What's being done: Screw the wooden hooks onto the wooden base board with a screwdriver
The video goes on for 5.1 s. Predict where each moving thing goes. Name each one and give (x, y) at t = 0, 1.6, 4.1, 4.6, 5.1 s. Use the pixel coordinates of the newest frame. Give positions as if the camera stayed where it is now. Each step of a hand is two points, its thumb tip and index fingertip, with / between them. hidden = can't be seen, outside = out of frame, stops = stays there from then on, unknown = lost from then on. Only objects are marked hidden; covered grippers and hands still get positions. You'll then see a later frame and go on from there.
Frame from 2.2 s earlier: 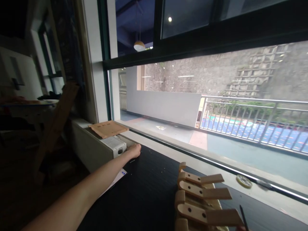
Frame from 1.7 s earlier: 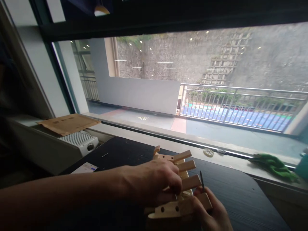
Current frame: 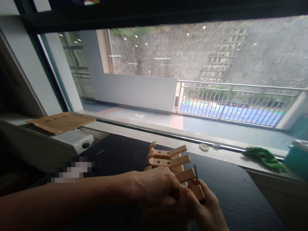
black-handled screwdriver: (197, 178) (195, 207) (171, 189) stops
right hand: (185, 189)/(187, 192) (205, 212)/(182, 210) (181, 185)/(186, 188) (181, 186)/(185, 190) (173, 190)/(180, 193)

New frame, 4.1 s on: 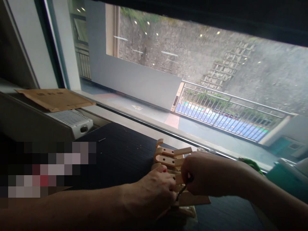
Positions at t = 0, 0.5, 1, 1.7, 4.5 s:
right hand: (194, 185)/(200, 188) (194, 186)/(197, 190) (187, 189)/(193, 192) (193, 193)/(193, 197) (192, 191)/(199, 198)

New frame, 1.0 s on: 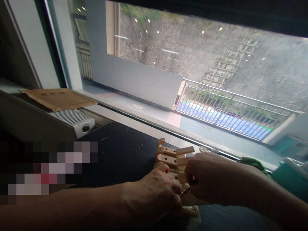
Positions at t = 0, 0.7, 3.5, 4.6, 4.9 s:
black-handled screwdriver: (189, 188) (192, 190) (190, 188) (193, 186) (195, 185)
left hand: (172, 208)/(172, 210) (173, 207)/(168, 210) (184, 203)/(176, 203) (184, 200)/(176, 200) (185, 199)/(179, 199)
right hand: (190, 189)/(196, 193) (197, 194)/(196, 198) (195, 192)/(202, 199) (198, 181)/(200, 189) (199, 181)/(197, 184)

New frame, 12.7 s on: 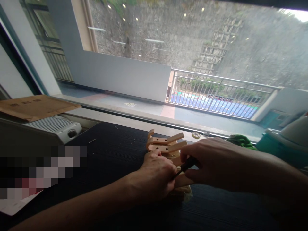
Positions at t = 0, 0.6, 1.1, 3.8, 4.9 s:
right hand: (191, 169)/(193, 174) (189, 170)/(186, 176) (186, 176)/(187, 184) unknown

